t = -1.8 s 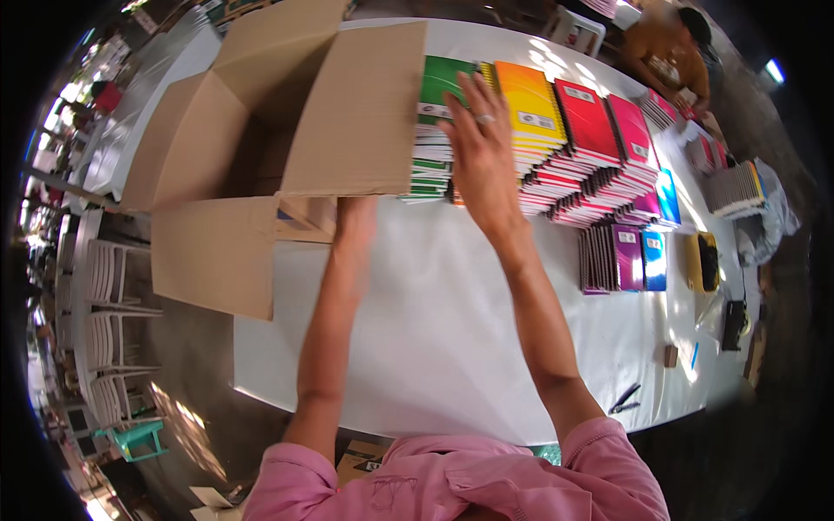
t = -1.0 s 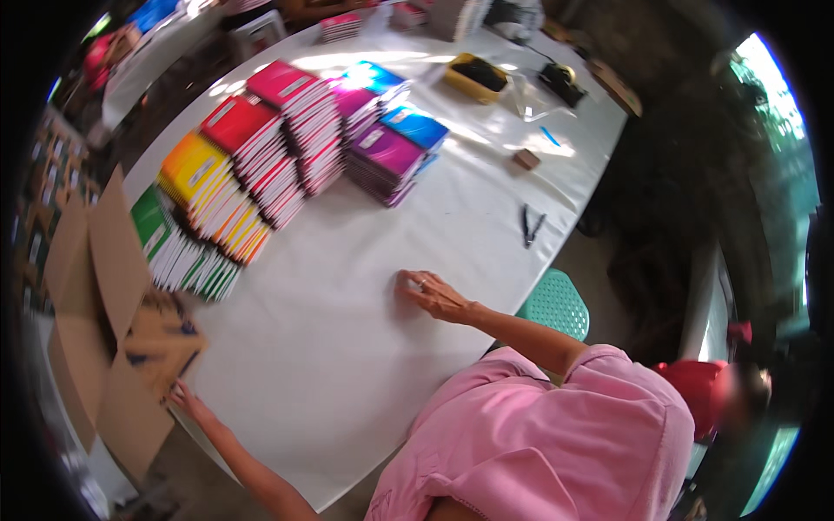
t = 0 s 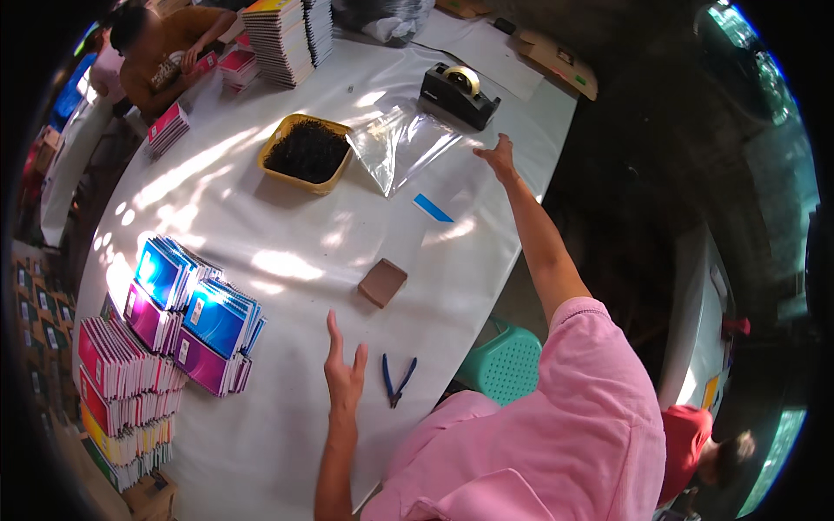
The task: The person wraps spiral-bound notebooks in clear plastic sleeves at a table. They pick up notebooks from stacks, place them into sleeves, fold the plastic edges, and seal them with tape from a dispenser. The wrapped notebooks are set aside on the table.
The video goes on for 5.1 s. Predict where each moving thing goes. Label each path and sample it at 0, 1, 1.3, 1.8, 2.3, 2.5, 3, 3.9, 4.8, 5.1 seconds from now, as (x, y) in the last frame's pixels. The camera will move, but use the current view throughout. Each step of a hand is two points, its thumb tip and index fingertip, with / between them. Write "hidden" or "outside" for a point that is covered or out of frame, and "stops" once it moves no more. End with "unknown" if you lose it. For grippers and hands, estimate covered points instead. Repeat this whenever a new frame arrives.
black tape dispenser: (459, 95) (464, 146) (393, 277) (317, 363) stops
stack of clear plastic sheets: (399, 147) (350, 214) (281, 442) (269, 485) (269, 491) (264, 493) (272, 484) (271, 470) (264, 474) (264, 474)
blue-handled pliers: (396, 380) (396, 380) (396, 380) (396, 380) (396, 380) (396, 380) (396, 380) (396, 380) (424, 335) (443, 322)
left hand: (362, 342)/(332, 314) (337, 240)/(349, 257) (284, 471)/(292, 468) (281, 504)/(286, 495) (281, 502)/(275, 491) (293, 497)/(276, 492) (279, 509)/(286, 495) (285, 463)/(264, 457) (282, 470)/(258, 461) (227, 431)/(201, 419)
right hand: (472, 149)/(499, 132) (490, 164)/(486, 168) (450, 277)/(442, 270) (345, 375)/(373, 342) (332, 442)/(329, 432) (267, 501)/(271, 480) (284, 454)/(292, 453) (317, 425)/(328, 421) (405, 343)/(398, 331) (184, 337)/(162, 335)

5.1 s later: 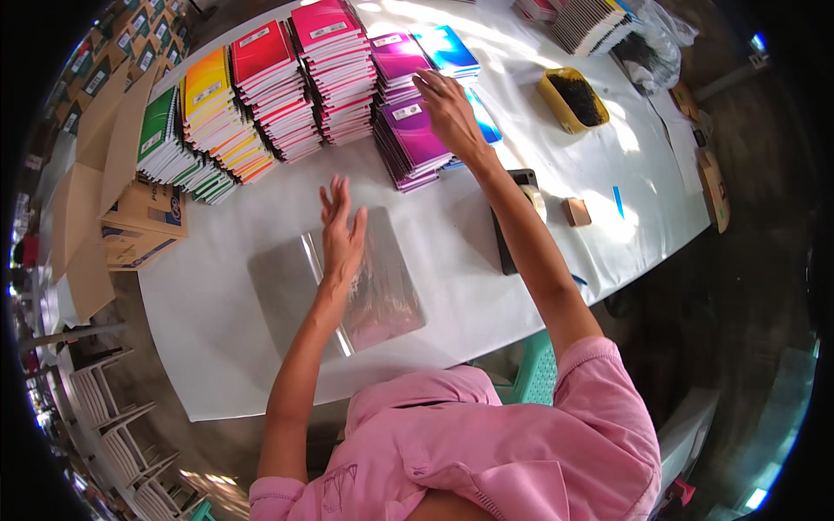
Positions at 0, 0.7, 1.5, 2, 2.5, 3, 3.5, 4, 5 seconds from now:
stack of clear plastic sheets: (338, 283) (338, 283) (338, 283) (339, 307) (345, 295) stops
double stack of purple and blue notebooks: (433, 134) (429, 139) (287, 194) stops
purple spiral notebook: (397, 56) (397, 56) (397, 56) (397, 56) (397, 56) (399, 93) (325, 135) hidden hidden
pink spiral notebook: (325, 23) (325, 23) (325, 23) (325, 23) (325, 23) (325, 23) (326, 29) (301, 152) (266, 165)
red spiral notebook: (261, 51) (261, 51) (261, 51) (261, 51) (261, 51) (261, 51) (261, 51) (261, 51) (232, 187)
blue spiral notebook: (482, 120) (454, 127) (309, 185) stops
purple spiral notebook: (414, 132) (407, 141) (256, 200) stops
left hand: (362, 213)/(343, 182) (391, 138)/(379, 143) (244, 241)/(234, 243) (348, 301)/(324, 276) (346, 284)/(325, 259) (360, 142)/(397, 142) (312, 131)/(322, 122) (264, 149)/(280, 141) (187, 191)/(219, 169)
right hand: (425, 105)/(412, 84) (485, 107)/(473, 129) (373, 179)/(383, 186) (402, 294)/(415, 267) (408, 166)/(395, 147) (425, 125)/(406, 105) (334, 54)/(321, 34) (273, 83)/(256, 66) (239, 110)/(212, 105)

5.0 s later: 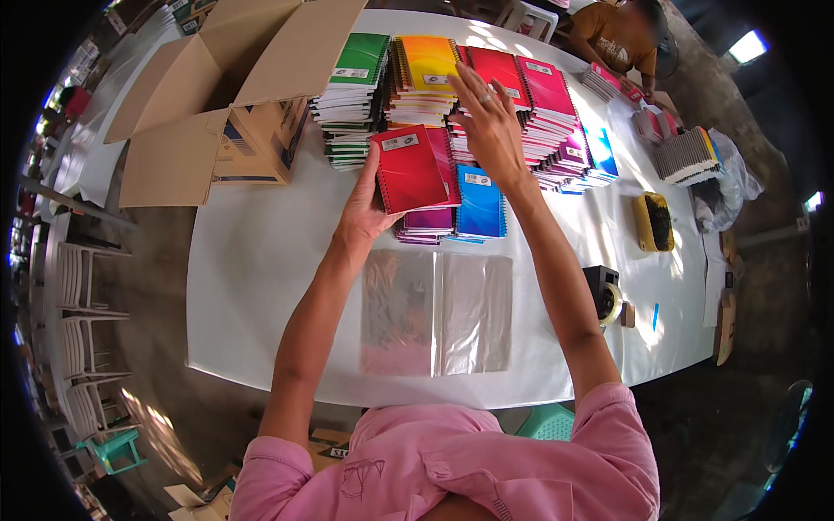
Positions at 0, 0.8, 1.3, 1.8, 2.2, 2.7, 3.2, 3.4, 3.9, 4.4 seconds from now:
red spiral notebook: (409, 168) (412, 178) (421, 264) hidden hidden hidden hidden hidden hidden hidden
yellow spiral notebook: (429, 64) (381, 179) (380, 246) (388, 243) (379, 228) (316, 223) hidden hidden hidden hidden
green spiral notebook: (358, 60) (364, 58) (404, 225) (409, 242) (393, 220) (326, 227) hidden hidden hidden hidden
blue spiral notebook: (480, 201) (480, 201) (480, 201) (504, 193) (415, 249) (359, 242) (470, 186) (481, 177) (513, 190) (536, 212)
purple spiral notebook: (429, 218) (429, 218) (429, 218) (429, 218) (424, 183) (440, 183) (433, 189) (443, 180) (471, 177) (498, 174)
red spiral notebook: (498, 76) (498, 76) (498, 76) (498, 76) (498, 76) (498, 76) (499, 73) (500, 92) (477, 190) (524, 241)
pink spiral notebook: (546, 86) (546, 86) (546, 86) (546, 86) (546, 86) (546, 86) (546, 86) (546, 86) (548, 90) (489, 228)
left hand: (372, 143)/(403, 142) (347, 154)/(383, 158) (349, 210)/(396, 211) (377, 240)/(402, 230) (366, 241)/(393, 234) (319, 246)/(339, 228) (394, 177)/(422, 164) (405, 166)/(432, 155) (442, 166)/(465, 157) (450, 187)/(493, 188)
right hand: (467, 109)/(452, 87) (390, 84)/(373, 67) (440, 185)/(417, 175) (511, 193)/(521, 188) (425, 191)/(411, 180) (461, 219)/(453, 191) (514, 105)/(510, 81) (526, 132)/(512, 112) (553, 117)/(548, 100) (596, 155)/(618, 153)

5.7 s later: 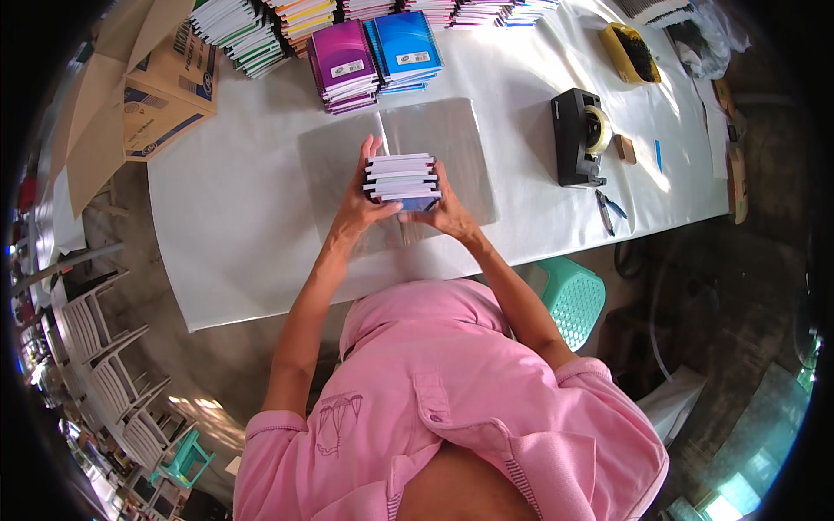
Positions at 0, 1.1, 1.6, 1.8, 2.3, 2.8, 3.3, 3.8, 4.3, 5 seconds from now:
single clear plastic sheet: hidden hidden hidden (407, 177) (406, 175) (391, 176) (388, 175) (399, 175) stops
notebook bundle with blue top cover: (401, 182) (386, 168) stops
blue spiral notebook: (404, 44) (404, 44) (404, 44) (404, 44) (404, 44) (404, 44) (404, 44) (404, 44) (401, 44) (363, 35)
left hand: (401, 207)/(371, 136) (372, 174)/(370, 174) (375, 172)/(375, 169) (376, 174)/(376, 169) (377, 175)/(374, 171) (378, 174)/(370, 164) (391, 171)/(378, 166) (379, 175)/(372, 166) (378, 177)/(361, 167) (377, 178)/(362, 165)
right hand: (405, 218)/(422, 154) (387, 165)/(405, 159) (424, 165)/(434, 167) (474, 174)/(491, 170) (488, 176)/(491, 169) (421, 187)/(422, 178) (387, 194)/(410, 175) (506, 170)/(510, 169) (449, 117)/(434, 97) (423, 125)/(417, 105)

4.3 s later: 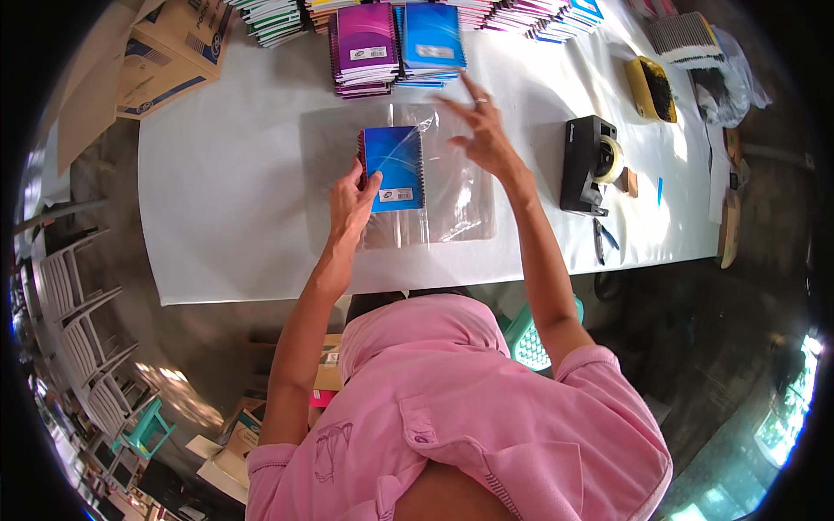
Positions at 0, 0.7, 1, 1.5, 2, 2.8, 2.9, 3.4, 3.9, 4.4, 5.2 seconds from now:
single clear plastic sheet: (400, 176) (400, 176) (400, 176) (400, 176) (400, 176) (400, 176) (400, 176) (391, 172) (385, 174) stops
blue spiral notebook: (431, 36) (394, 21) stops
left hand: (380, 172)/(364, 157) (380, 173)/(365, 156) (378, 173)/(360, 158) (368, 177)/(351, 161) (330, 209)/(314, 190) (328, 206)/(315, 183) (331, 207)/(320, 183) (354, 211)/(340, 179) (337, 226)/(331, 209) (391, 228)/(378, 205) (363, 178)/(372, 176)
right hand: (465, 122)/(454, 98) (438, 126)/(435, 104) (510, 201)/(494, 185) (413, 190)/(399, 178) (412, 192)/(396, 179) (412, 190)/(396, 180) (413, 189)/(396, 179) (415, 187)/(395, 177) (391, 184)/(388, 167) (380, 180)/(392, 158) (372, 188)/(392, 160)

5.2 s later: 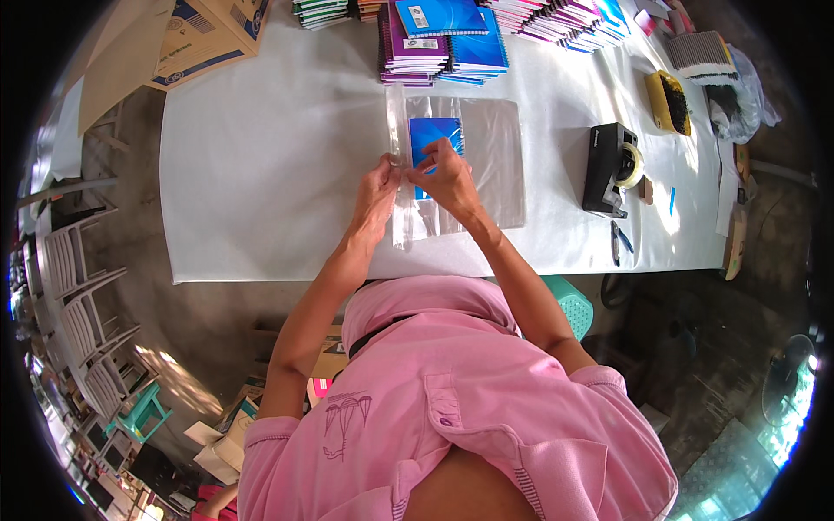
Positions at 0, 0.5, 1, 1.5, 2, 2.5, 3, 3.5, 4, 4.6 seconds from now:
left hand: (400, 165)/(407, 164) (417, 162)/(412, 154) (411, 157)/(392, 141) (413, 160)/(394, 147) (403, 161)/(377, 142) (391, 151)/(362, 115) (401, 155)/(410, 154) (370, 170)/(367, 168) (377, 180)/(381, 139) (400, 155)/(430, 154)
right hand: (408, 175)/(429, 150) (415, 171)/(440, 152) (414, 190)/(432, 158) (410, 193)/(433, 162) (407, 192)/(431, 161) (409, 193)/(418, 189) (408, 197)/(414, 187) (413, 189)/(420, 187) (419, 185)/(420, 183) (477, 184)/(463, 168)

